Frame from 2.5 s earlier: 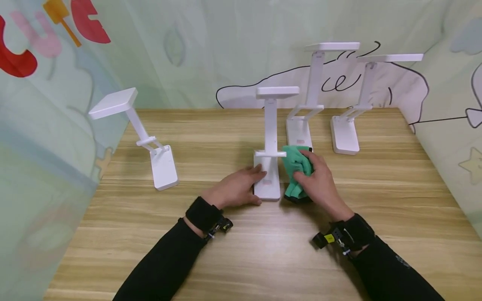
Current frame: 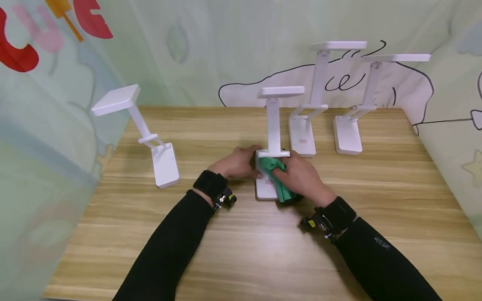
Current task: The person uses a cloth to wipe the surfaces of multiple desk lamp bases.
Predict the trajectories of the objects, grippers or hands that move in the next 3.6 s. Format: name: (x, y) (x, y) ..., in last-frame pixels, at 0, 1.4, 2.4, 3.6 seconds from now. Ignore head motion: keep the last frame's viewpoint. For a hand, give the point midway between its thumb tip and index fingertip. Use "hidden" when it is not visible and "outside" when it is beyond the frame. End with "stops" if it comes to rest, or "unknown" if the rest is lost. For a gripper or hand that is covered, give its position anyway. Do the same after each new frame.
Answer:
green cleaning cloth: (277, 177) (290, 177) (276, 186) (288, 176)

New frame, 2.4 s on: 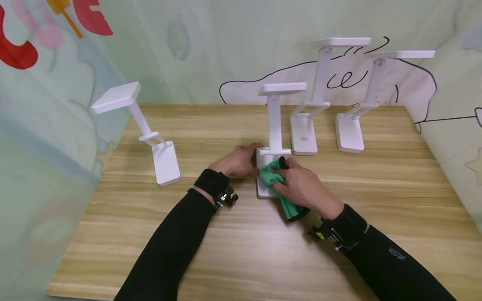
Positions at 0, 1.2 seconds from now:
green cleaning cloth: (277, 184) (289, 175)
right hand: (278, 177) (289, 169)

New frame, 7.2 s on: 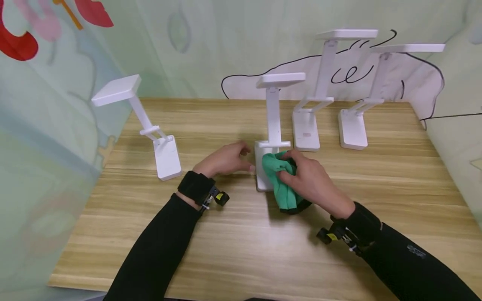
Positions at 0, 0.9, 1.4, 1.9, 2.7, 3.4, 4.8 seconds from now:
green cleaning cloth: (280, 178) (246, 155) (263, 157) (255, 162) (260, 182) (249, 148) (247, 175)
left hand: (260, 157) (248, 156) (268, 155) (257, 164) (263, 182) (252, 147) (256, 171)
right hand: (285, 164) (283, 173) (275, 174) (277, 174) stops

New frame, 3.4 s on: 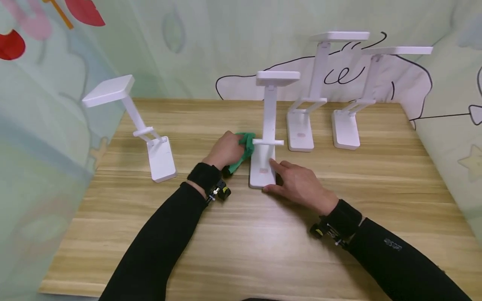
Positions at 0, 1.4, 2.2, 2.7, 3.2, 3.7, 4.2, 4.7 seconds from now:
green cleaning cloth: (244, 149) (242, 175) (250, 178) (244, 164) (252, 185) (268, 156) (256, 158) (250, 161)
left hand: (247, 148) (251, 171) (256, 175) (255, 152) (262, 176) (268, 153) (256, 162) (250, 163)

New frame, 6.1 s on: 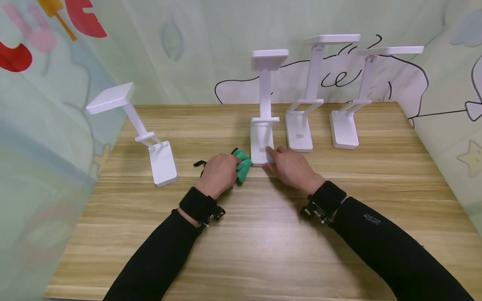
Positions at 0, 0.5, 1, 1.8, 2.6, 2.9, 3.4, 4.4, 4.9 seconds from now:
white folding desk lamp: (265, 108) (263, 99) stops
white folding desk lamp: (140, 130) (140, 130) (140, 130) (140, 130) (140, 130) (140, 130) (140, 130) (141, 131) (153, 132)
green cleaning cloth: (242, 165) (242, 165) (242, 165) (261, 170) (267, 168) (282, 167) (293, 167) (288, 169) (288, 170)
left hand: (241, 169) (241, 169) (241, 168) (263, 153) (264, 157) (231, 150) (188, 152) (174, 160) (185, 164)
right hand: (271, 157) (269, 148) (270, 146) (276, 149) (273, 157) (286, 155) (298, 156) (291, 158) (292, 159)

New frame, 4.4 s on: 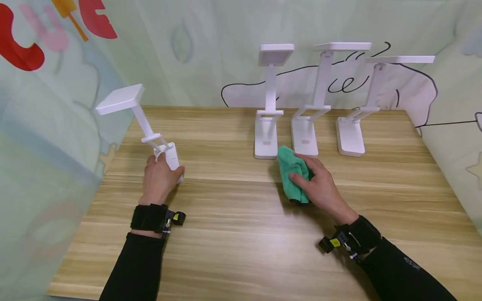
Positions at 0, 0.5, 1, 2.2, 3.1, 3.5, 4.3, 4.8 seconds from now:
white folding desk lamp: (148, 131) (160, 134) (187, 141) (258, 153) (280, 151) stops
green cleaning cloth: (293, 174) (294, 175) (296, 175) (299, 177) (287, 182) (274, 179) (271, 179) (270, 180)
left hand: (179, 161) (190, 165) (214, 174) (263, 195) (271, 175) stops
right hand: (297, 163) (298, 164) (301, 164) (305, 166) (292, 179) (281, 179) (277, 179) (276, 179)

